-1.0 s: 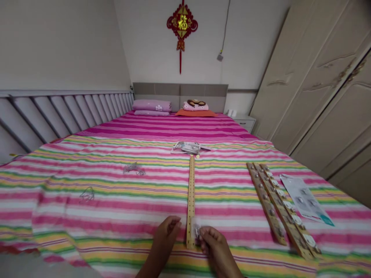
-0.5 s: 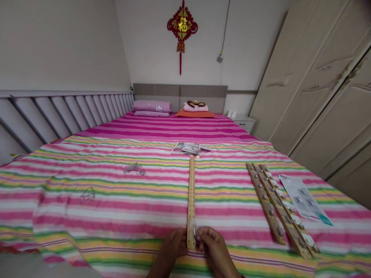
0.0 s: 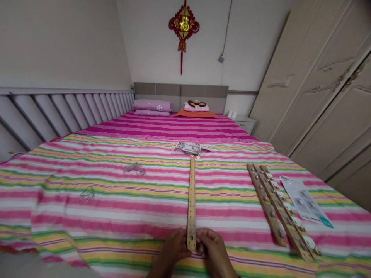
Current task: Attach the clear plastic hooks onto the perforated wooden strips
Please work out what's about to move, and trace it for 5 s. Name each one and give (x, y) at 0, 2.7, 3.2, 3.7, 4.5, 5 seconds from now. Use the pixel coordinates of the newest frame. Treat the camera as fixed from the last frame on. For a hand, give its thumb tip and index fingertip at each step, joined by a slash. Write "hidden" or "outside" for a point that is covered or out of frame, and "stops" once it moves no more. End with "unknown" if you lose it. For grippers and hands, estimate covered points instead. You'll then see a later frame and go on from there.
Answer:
clear plastic adhesive hook: (192, 234) hidden hidden hidden (199, 238) (199, 238)
clear plastic adhesive hook: hidden (140, 174) (156, 181) (176, 191) (197, 201) (196, 203)
left hand: (186, 225)/(191, 233) (147, 174)/(145, 179) unknown

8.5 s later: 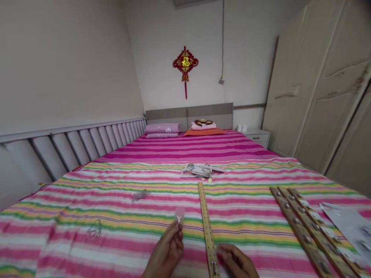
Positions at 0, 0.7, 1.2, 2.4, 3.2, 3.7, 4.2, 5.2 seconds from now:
clear plastic adhesive hook: (180, 217) (210, 230) (209, 228) (209, 238) (210, 241) stops
clear plastic adhesive hook: hidden hidden hidden hidden hidden (141, 196) (145, 195) (191, 211)
left hand: (180, 224)/(176, 222) (215, 240)/(214, 237) (207, 226)/(205, 224) (206, 234)/(205, 231) (201, 236)/(202, 226) (142, 197)/(141, 195) (144, 192)/(142, 195) unknown

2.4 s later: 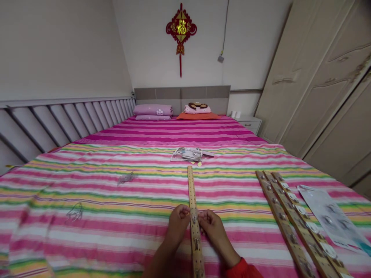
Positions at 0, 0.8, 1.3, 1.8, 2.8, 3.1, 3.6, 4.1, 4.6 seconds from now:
clear plastic adhesive hook: (194, 219) (194, 203) stops
clear plastic adhesive hook: hidden hidden (127, 180) (130, 179) (177, 195) (197, 201) (197, 201) (193, 197) (193, 199)
left hand: (192, 214)/(191, 212) (186, 217)/(188, 207) (128, 181)/(127, 179) (128, 176)/(126, 179) unknown
right hand: (195, 215)/(201, 219) (199, 219)/(196, 208) unknown

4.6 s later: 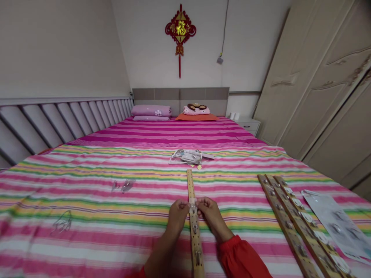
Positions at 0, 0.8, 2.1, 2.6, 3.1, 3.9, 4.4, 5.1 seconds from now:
clear plastic adhesive hook: (192, 205) (192, 205) (192, 196) stops
clear plastic adhesive hook: hidden hidden (121, 190) (145, 199) (149, 193) (194, 194) (201, 197) (192, 192)
clear plastic adhesive hook: hidden hidden hidden (152, 203) (161, 202) stops
left hand: (190, 204)/(188, 206) (190, 206)/(190, 202) (124, 193)/(121, 196) (144, 198)/(144, 193) (148, 193)/(147, 189) (192, 193)/(190, 193) (200, 198)/(197, 199) (192, 190)/(189, 191)
right hand: (194, 202)/(197, 203) (194, 202)/(198, 203) (197, 204)/(196, 200) (197, 203)/(196, 200) (198, 203)/(197, 200) (199, 203)/(199, 200) (204, 197)/(203, 200) (196, 188)/(199, 194)

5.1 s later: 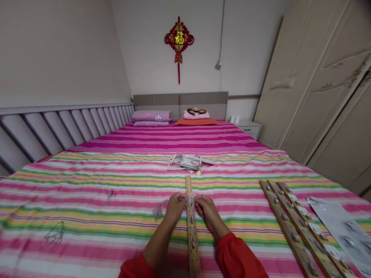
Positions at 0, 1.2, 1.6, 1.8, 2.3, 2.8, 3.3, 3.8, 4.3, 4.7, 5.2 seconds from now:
clear plastic adhesive hook: (157, 211) (157, 211) (157, 211) (156, 210) (158, 211) (160, 212) (168, 220) (179, 206) (195, 191) (192, 188) (188, 182)
left hand: (189, 198)/(187, 199) (187, 201)/(190, 197) (185, 203)/(186, 199) (160, 209)/(160, 206) (158, 215)/(159, 214) (158, 222)/(161, 216) (159, 224)/(165, 220) (162, 223)/(162, 213) (180, 195)/(181, 193) (182, 191)/(183, 189) (186, 183)/(189, 181)
right hand: (195, 196)/(198, 203) (191, 196)/(195, 201) (195, 193)/(197, 204) (198, 194)/(198, 204) (179, 201)/(183, 206) (162, 206)/(171, 217) (171, 217)/(172, 224) (185, 209)/(187, 211) (197, 190)/(200, 193) (194, 190)/(196, 193) (194, 185)/(191, 184)

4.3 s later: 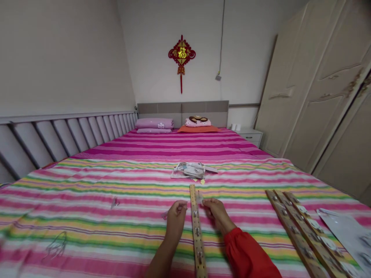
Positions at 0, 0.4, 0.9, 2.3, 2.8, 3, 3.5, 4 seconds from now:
clear plastic adhesive hook: (200, 200) (197, 198) (194, 191) (194, 198) (194, 200) stops
left hand: (186, 204)/(187, 203) (188, 200)/(188, 199) (192, 192)/(195, 190) (191, 197)/(191, 199) (191, 200)/(191, 198) (191, 200)/(193, 195) (193, 200)/(194, 195) (167, 217)/(169, 216)
right hand: (203, 200)/(206, 202) (199, 199)/(202, 203) (200, 195)/(197, 194) (197, 197)/(199, 198) (197, 198)/(198, 200) (197, 198)/(197, 196) (196, 199)/(193, 195) (202, 202)/(202, 199)

